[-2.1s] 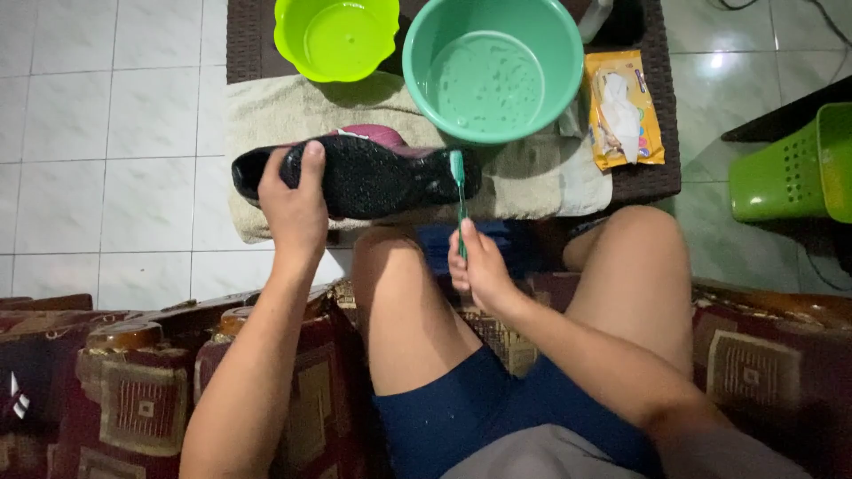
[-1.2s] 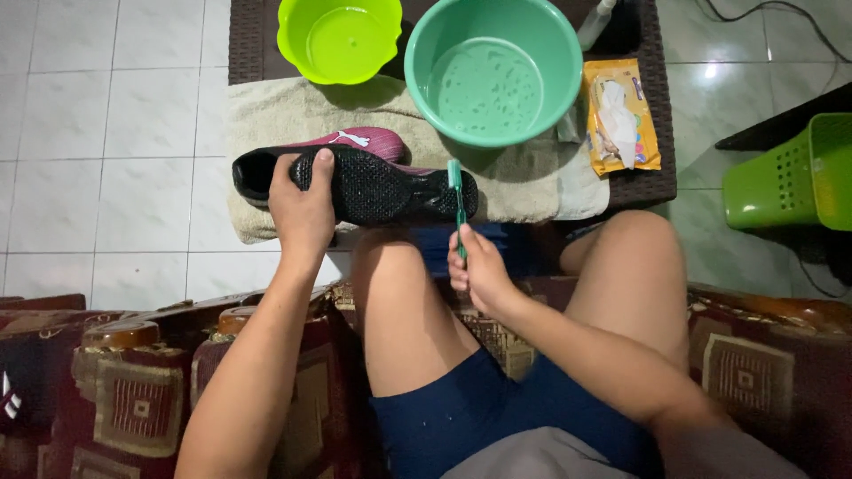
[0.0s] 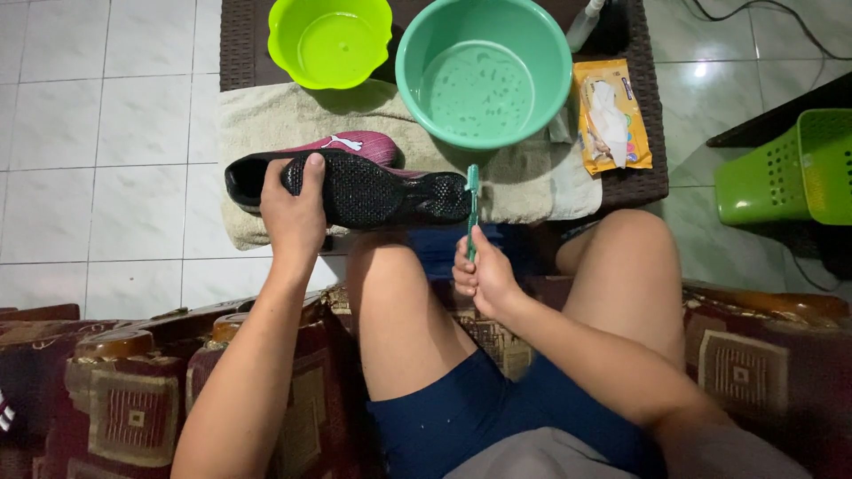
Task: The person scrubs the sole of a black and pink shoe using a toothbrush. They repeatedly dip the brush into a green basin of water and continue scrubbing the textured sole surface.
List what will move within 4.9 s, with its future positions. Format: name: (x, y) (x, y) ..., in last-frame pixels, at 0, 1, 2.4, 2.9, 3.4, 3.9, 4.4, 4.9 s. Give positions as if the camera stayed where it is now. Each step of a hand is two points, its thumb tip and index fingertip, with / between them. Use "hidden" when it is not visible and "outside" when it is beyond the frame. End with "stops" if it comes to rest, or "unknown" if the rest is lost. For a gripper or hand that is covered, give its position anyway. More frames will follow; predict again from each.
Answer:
green toothbrush: (473, 216) (474, 219) (457, 209) (455, 208) (477, 226) (467, 222) (448, 232) (431, 232)
left hand: (309, 157)/(303, 169) (313, 159)/(313, 150) (343, 168)/(326, 151) stops
right hand: (474, 227)/(463, 252) (478, 231)/(463, 255) (461, 222)/(454, 252) (458, 220)/(450, 251) (477, 237)/(467, 263) (471, 234)/(463, 265) (456, 248)/(454, 280) (444, 243)/(452, 275)

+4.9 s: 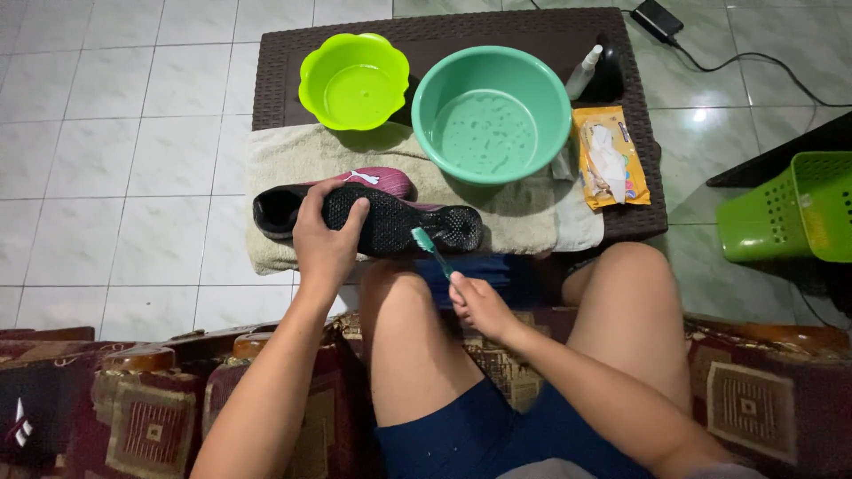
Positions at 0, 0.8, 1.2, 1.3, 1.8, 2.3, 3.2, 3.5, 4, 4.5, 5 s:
green toothbrush: (442, 261) (460, 245) (483, 157) (484, 141) (474, 134) (450, 230) (507, 234) (497, 218) (529, 210) (533, 212) (495, 235)
right hand: (454, 271)/(461, 302) (478, 261)/(476, 270) (502, 180)/(494, 159) (500, 155)/(496, 141) (504, 152)/(496, 137) (461, 228)/(467, 241) (523, 236)/(527, 246) (505, 216)/(512, 231) (537, 210)/(543, 224) (541, 212)/(550, 224) (504, 235)/(513, 241)

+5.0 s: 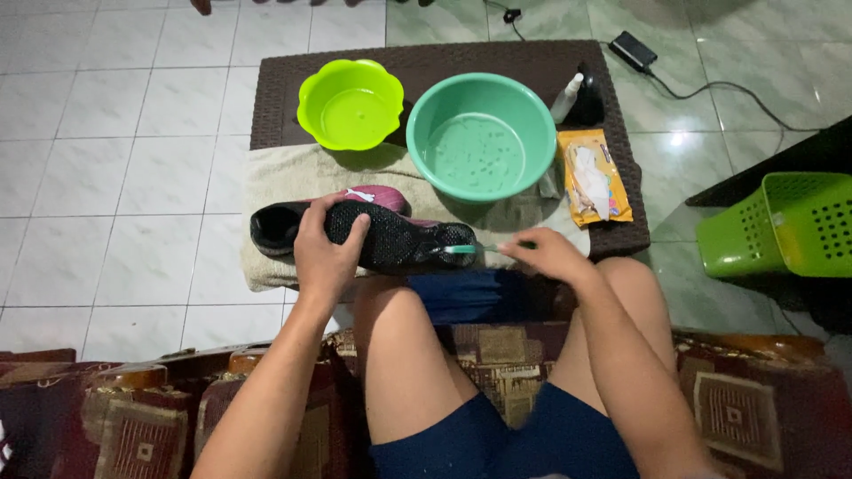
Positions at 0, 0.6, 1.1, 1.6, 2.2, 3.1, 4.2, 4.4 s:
black and pink shoe: (399, 239) (398, 243) (396, 253) (405, 257) stops
green toothbrush: (489, 247) (525, 163) (504, 139) (445, 224) (466, 254) (458, 243) (415, 244) (438, 250)
left hand: (367, 217)/(346, 196) (371, 219)/(348, 197) (366, 225)/(363, 201) (345, 238)/(375, 211) (338, 249)/(375, 214) (337, 268)/(377, 218) (364, 294)/(387, 217) (352, 278)/(379, 214)
right hand: (497, 247)/(506, 253) (540, 169)/(540, 154) (514, 151)/(519, 145) (460, 225)/(460, 235) (471, 254)/(477, 261) (464, 241)/(469, 253) (437, 247)/(464, 270) (456, 247)/(485, 269)

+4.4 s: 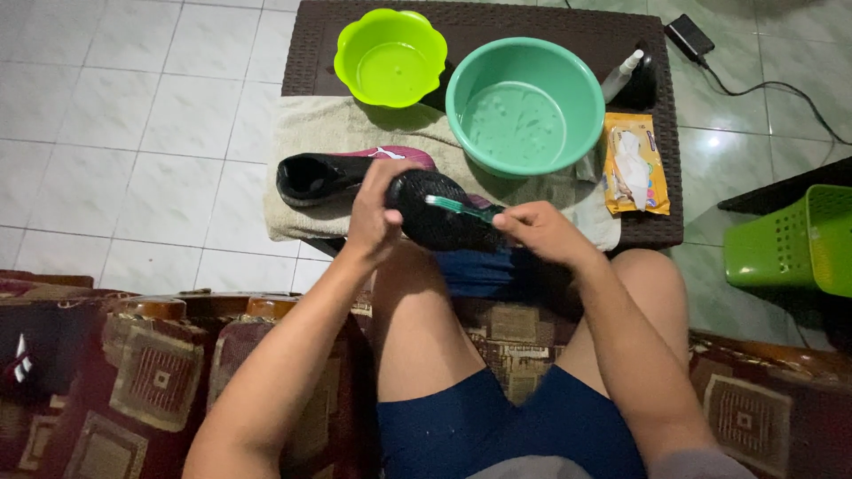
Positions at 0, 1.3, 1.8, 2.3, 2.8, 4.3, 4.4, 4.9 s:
green toothbrush: (473, 213) (466, 241) (475, 240) (489, 236) (454, 220) (464, 215) (450, 213) (438, 215)
left hand: (390, 227)/(420, 166) (393, 224)/(420, 167) (401, 230)/(424, 167) (385, 220)/(425, 166) (388, 190)/(438, 180) (375, 186)/(428, 167) (373, 187)/(425, 169) (365, 189)/(409, 165)
right hand: (492, 212)/(519, 238) (482, 243)/(491, 251) (491, 238)/(497, 245) (504, 235)/(516, 246) (474, 217)/(486, 228) (479, 220)/(504, 240) (472, 219)/(503, 243) (465, 226)/(485, 237)

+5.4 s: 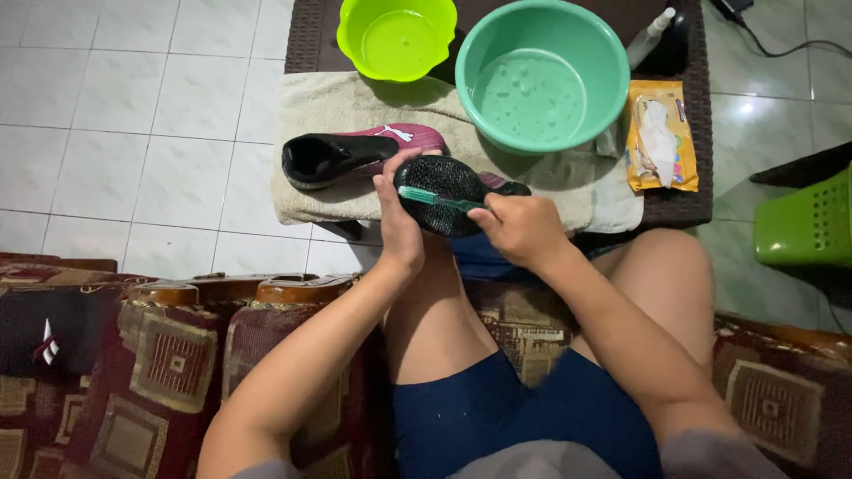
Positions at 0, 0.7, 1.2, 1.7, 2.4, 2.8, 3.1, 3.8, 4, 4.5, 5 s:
black and pink shoe: (450, 196) (453, 201) (455, 202) (463, 202) (479, 201) (486, 208) (494, 211) (496, 212) (503, 212) (503, 209) (491, 198)
green toothbrush: (450, 202) (458, 182) (459, 187) (470, 230) (527, 242) (492, 238) (510, 234) (503, 225) (535, 231) (519, 246) (494, 254)
left hand: (381, 174)/(428, 148) (386, 176)/(433, 153) (391, 181)/(434, 155) (380, 189)/(430, 158) (401, 199)/(445, 164) (414, 215)/(453, 176) (438, 217)/(464, 180) (447, 213)/(467, 179) (458, 215)/(477, 182) (456, 224)/(475, 180) (427, 210)/(450, 167)
right hand: (475, 211)/(498, 221) (484, 197)/(509, 212) (483, 204)/(511, 214) (498, 241)/(524, 269) (537, 267)/(534, 306) (506, 265)/(505, 304) (520, 263)/(519, 310) (519, 253)/(523, 299) (549, 257)/(545, 304) (532, 272)/(525, 314) (507, 279)/(508, 316)

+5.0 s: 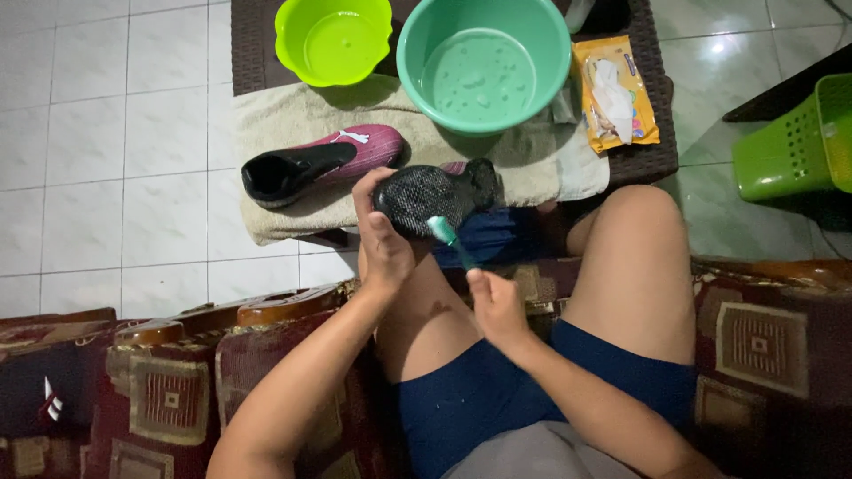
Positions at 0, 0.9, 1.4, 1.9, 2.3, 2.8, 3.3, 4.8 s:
black and pink shoe: (431, 198) (421, 197) (414, 196) (413, 205) (420, 198) (435, 190) (427, 189) (426, 188)
green toothbrush: (459, 249) (474, 215) (457, 219) (484, 73) (488, 79) (487, 200) (501, 185) (525, 166)
left hand: (365, 223)/(387, 173) (344, 203)/(371, 164) (340, 200)/(368, 165) (353, 228)/(385, 164) (391, 237)/(381, 158) (412, 224)/(385, 159) (385, 208)/(364, 157) (385, 208)/(361, 158)
right hand: (475, 271)/(483, 308) (491, 239)/(492, 273) (478, 244)/(487, 290) (502, 92)/(510, 92) (539, 86)/(524, 79) (498, 190)/(511, 202) (519, 180)/(526, 194) (541, 156)/(551, 170)

